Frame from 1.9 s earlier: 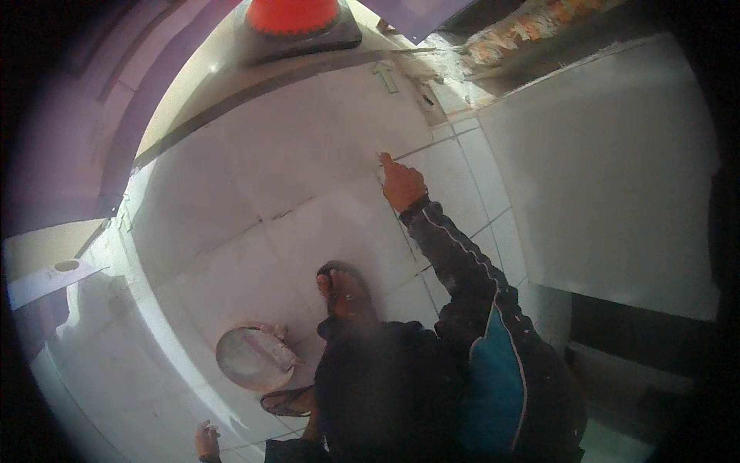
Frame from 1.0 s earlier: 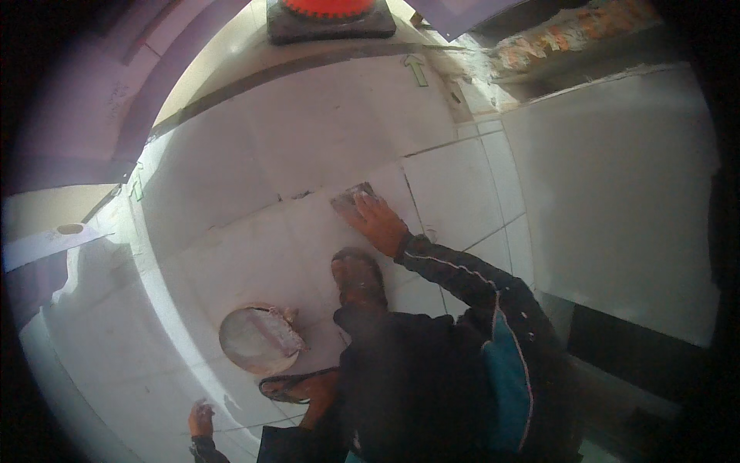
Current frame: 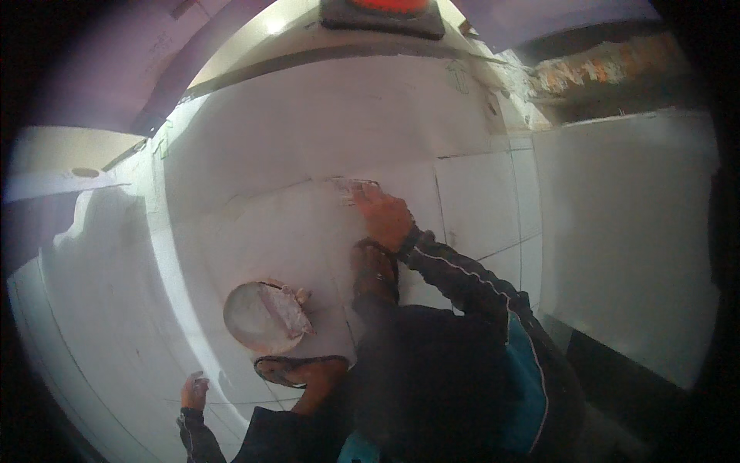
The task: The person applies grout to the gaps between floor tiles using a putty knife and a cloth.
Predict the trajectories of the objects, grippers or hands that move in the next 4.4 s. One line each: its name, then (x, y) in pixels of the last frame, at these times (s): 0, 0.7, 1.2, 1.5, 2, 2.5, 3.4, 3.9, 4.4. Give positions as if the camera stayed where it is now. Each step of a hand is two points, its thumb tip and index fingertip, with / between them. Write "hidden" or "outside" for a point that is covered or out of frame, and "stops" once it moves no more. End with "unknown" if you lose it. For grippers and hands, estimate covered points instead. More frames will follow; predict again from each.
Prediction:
small grout-covered rectangular scraper: (356, 191) (338, 187) (340, 190) (344, 185) (324, 180) (337, 177) (320, 164) (310, 172) (285, 260)
left hand: (204, 382)/(201, 374) (204, 380)/(201, 371) (207, 380)/(203, 372) (208, 380)/(204, 372) (211, 383)/(207, 376) (214, 390)/(210, 383) (217, 390)/(212, 381) (222, 393)/(217, 385) (235, 369)/(229, 356)
right hand: (368, 211)/(359, 186) (356, 208)/(344, 193) (350, 206)/(338, 193) (360, 204)/(346, 194) (342, 191)/(316, 181) (354, 189)/(328, 182) (332, 159)/(314, 150) (320, 177)/(302, 172) (286, 269)/(278, 256)

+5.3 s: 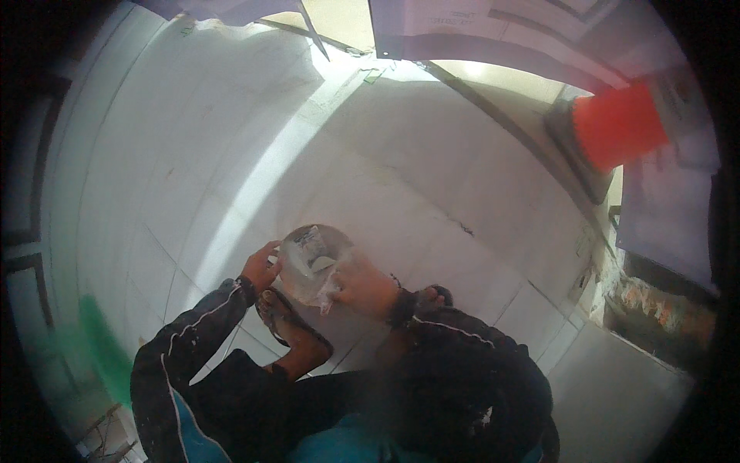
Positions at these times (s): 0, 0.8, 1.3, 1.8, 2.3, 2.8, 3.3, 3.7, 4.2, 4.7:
small grout-covered rectangular scraper: (312, 245) (312, 245) (290, 268) (285, 276) (278, 275) stops
wide reddish plastic scraper: (335, 281) (325, 290) (352, 269) (346, 272) (393, 139) (375, 40) (355, 50) (370, 52) (325, 80) (349, 62)
left hand: (281, 266)/(279, 246) (302, 254)/(302, 231) (285, 282)/(279, 271) (280, 282)/(274, 282) (242, 308)/(236, 292) (231, 341)/(229, 332) (255, 358)/(250, 346) stops
right hand: (345, 300)/(334, 296) (360, 293)/(349, 290) (378, 281)/(372, 266) (383, 290)/(369, 276) (401, 149)/(399, 133) (386, 46)/(376, 35) (369, 53)/(361, 47) (371, 58)/(362, 51) (336, 88)/(324, 81) (361, 70)/(353, 59)

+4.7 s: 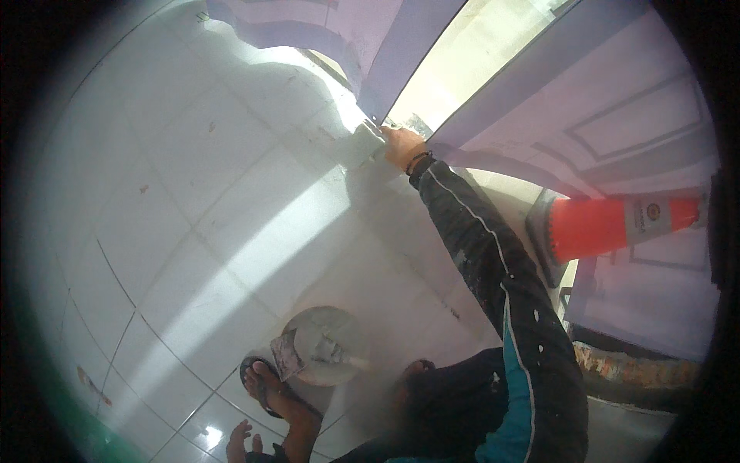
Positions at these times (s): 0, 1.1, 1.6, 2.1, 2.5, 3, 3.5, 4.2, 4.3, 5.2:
wide reddish plastic scraper: (377, 134) (368, 133) (331, 146) (366, 146) (357, 144) (328, 142) (300, 163) (421, 132) (421, 131) (403, 145)
right hand: (389, 148)/(382, 132) (374, 140)/(370, 126) (339, 168)/(333, 152) (371, 144)/(372, 139) (361, 151)/(358, 136) (338, 163)/(331, 147) (322, 187)/(313, 170) (430, 150)/(428, 134) (432, 147)/(429, 131) (417, 165)/(404, 149)

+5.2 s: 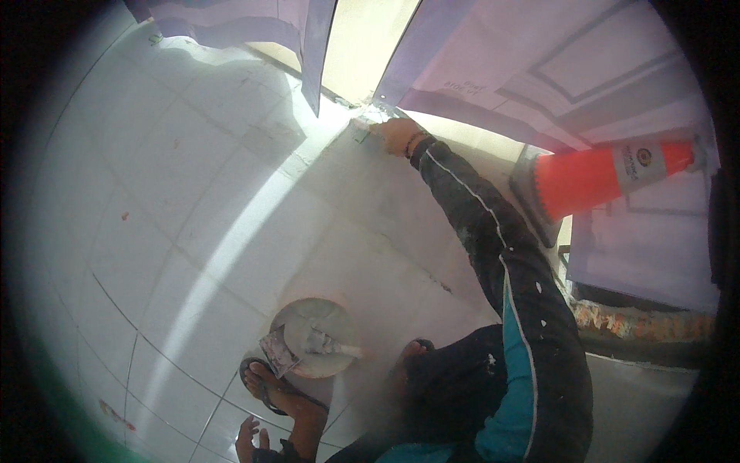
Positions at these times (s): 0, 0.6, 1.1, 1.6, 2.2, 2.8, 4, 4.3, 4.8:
small grout-covered rectangular scraper: (279, 351) (279, 351) (279, 351) (279, 351) (279, 351) (279, 351) (281, 335) (273, 347) (198, 378)
wide reddish plastic scraper: (370, 125) (363, 141) (352, 147) (412, 147) (365, 156) (266, 179) (268, 161) (252, 168) (249, 166)
round plastic dipper of grout: (313, 338) (313, 338) (313, 338) (313, 338) (313, 338) (313, 338) (318, 331) (310, 344) (219, 355)
left hand: (255, 429)/(252, 419) (266, 428)/(251, 413) (266, 424)/(251, 409) (261, 422)/(247, 407) (263, 418)/(251, 404) (288, 385)/(278, 372) (294, 356)/(281, 350) (284, 372)/(285, 360) (223, 395)/(221, 379)
right hand: (387, 142)/(372, 128) (380, 155)/(361, 142) (367, 155)/(354, 148) (430, 160)/(412, 148) (390, 166)/(371, 155) (284, 175)/(264, 175) (287, 156)/(268, 158) (256, 177)/(244, 178) (256, 163)/(242, 167)

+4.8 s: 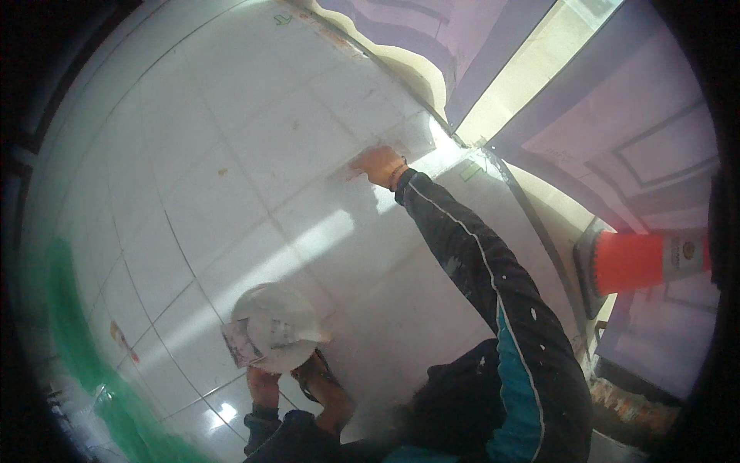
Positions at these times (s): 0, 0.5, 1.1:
small grout-covered rectangular scraper: (242, 343) (199, 380) (195, 393)
wide reddish plastic scraper: (360, 168) (372, 189) (405, 221)
round plastic dipper of grout: (275, 328) (212, 355) (196, 367)
left hand: (257, 366)/(260, 351) (217, 391)/(215, 379) (207, 395)/(208, 387)
right hand: (367, 167)/(352, 166) (391, 191)/(374, 186) (424, 228)/(409, 221)

